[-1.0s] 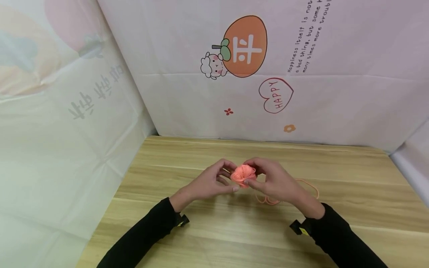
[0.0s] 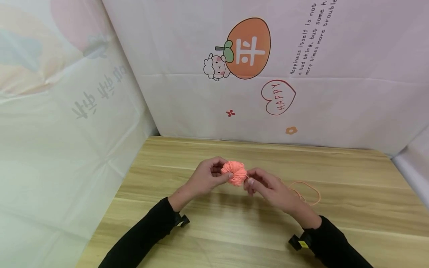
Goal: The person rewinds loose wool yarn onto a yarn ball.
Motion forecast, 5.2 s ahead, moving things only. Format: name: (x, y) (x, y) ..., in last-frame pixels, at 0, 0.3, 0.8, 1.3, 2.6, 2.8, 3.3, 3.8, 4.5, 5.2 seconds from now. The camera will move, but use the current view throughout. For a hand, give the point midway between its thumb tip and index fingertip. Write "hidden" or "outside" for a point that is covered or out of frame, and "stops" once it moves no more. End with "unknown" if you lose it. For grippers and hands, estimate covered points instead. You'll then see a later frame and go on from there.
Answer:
coral pink yarn ball: (234, 173) (234, 170) (243, 186) (243, 202) (232, 175) (233, 170) (239, 179) (243, 196) (239, 197) (233, 183)
left hand: (236, 173) (235, 171) (241, 183) (244, 199) (232, 175) (232, 172) (237, 178) (242, 193) (239, 194) (233, 182)
right hand: (251, 180) (253, 189) (245, 184) (248, 178) (245, 196) (244, 197) (245, 189) (248, 179) (251, 177) (249, 194)

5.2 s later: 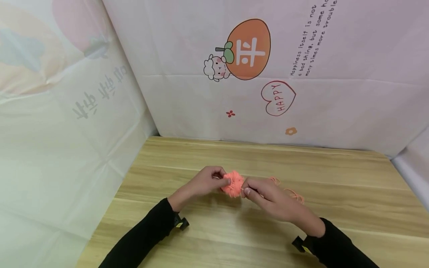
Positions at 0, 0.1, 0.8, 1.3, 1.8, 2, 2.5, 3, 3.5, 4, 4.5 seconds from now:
coral pink yarn ball: (233, 184) (233, 182) (231, 170) (239, 183) (244, 205) (243, 208) (240, 202) (236, 191) (233, 175) (239, 178) (245, 201)
left hand: (233, 182) (233, 181) (231, 170) (238, 180) (243, 201) (242, 204) (240, 199) (238, 188) (234, 174) (237, 176) (243, 197)
right hand: (249, 194) (248, 197) (241, 210) (242, 193) (249, 178) (252, 175) (253, 180) (252, 196) (243, 213) (237, 205) (246, 191)

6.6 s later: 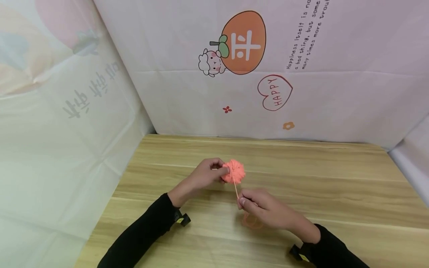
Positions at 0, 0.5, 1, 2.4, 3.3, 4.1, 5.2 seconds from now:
coral pink yarn ball: (233, 172) (238, 175) (244, 200) (230, 175) (232, 169) (242, 172) (233, 170)
left hand: (233, 171) (237, 175) (243, 196) (229, 174) (231, 166) (239, 175) (235, 168)
right hand: (245, 204) (241, 197) (250, 183) (251, 201) (248, 182) (246, 174) (248, 192)

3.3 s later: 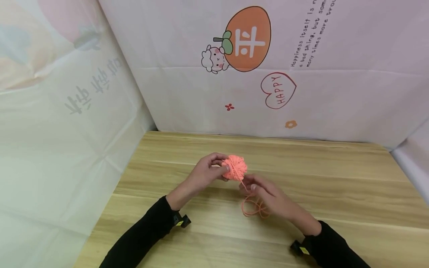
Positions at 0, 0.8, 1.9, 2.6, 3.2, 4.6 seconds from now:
coral pink yarn ball: (235, 167) (245, 170) (236, 169) (241, 193) (239, 194) (235, 166)
left hand: (234, 164) (241, 173) (237, 166) (242, 189) (242, 190) (236, 164)
right hand: (250, 181) (248, 172) (250, 191) (249, 176) (251, 170) (248, 198)

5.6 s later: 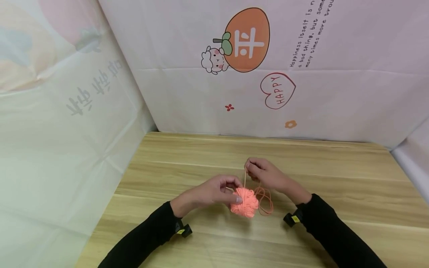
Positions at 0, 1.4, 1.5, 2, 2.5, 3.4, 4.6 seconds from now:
coral pink yarn ball: (245, 203) (232, 171) (232, 168) (236, 169) (242, 191) (238, 193) (232, 167)
left hand: (245, 197) (234, 169) (234, 167) (238, 167) (244, 186) (239, 189) (234, 166)
right hand: (252, 170) (251, 192) (250, 195) (245, 192) (252, 175) (258, 171) (242, 208)

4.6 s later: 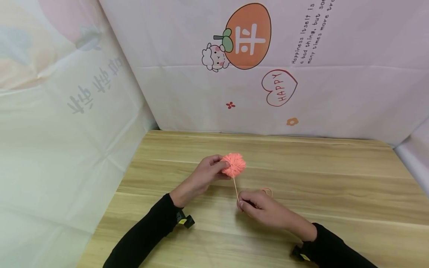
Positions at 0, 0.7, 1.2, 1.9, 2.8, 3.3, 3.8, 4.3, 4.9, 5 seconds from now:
coral pink yarn ball: (233, 165) (242, 185) (243, 200) (237, 187) (236, 164) (244, 175) (247, 188) (245, 188) (240, 178) (239, 176)
left hand: (235, 164) (242, 182) (242, 197) (239, 184) (236, 162) (243, 171) (246, 182) (244, 183) (239, 174) (238, 173)
right hand: (244, 207) (248, 184) (254, 172) (255, 178) (246, 197) (248, 182) (251, 170) (254, 166) (256, 177) (255, 179)

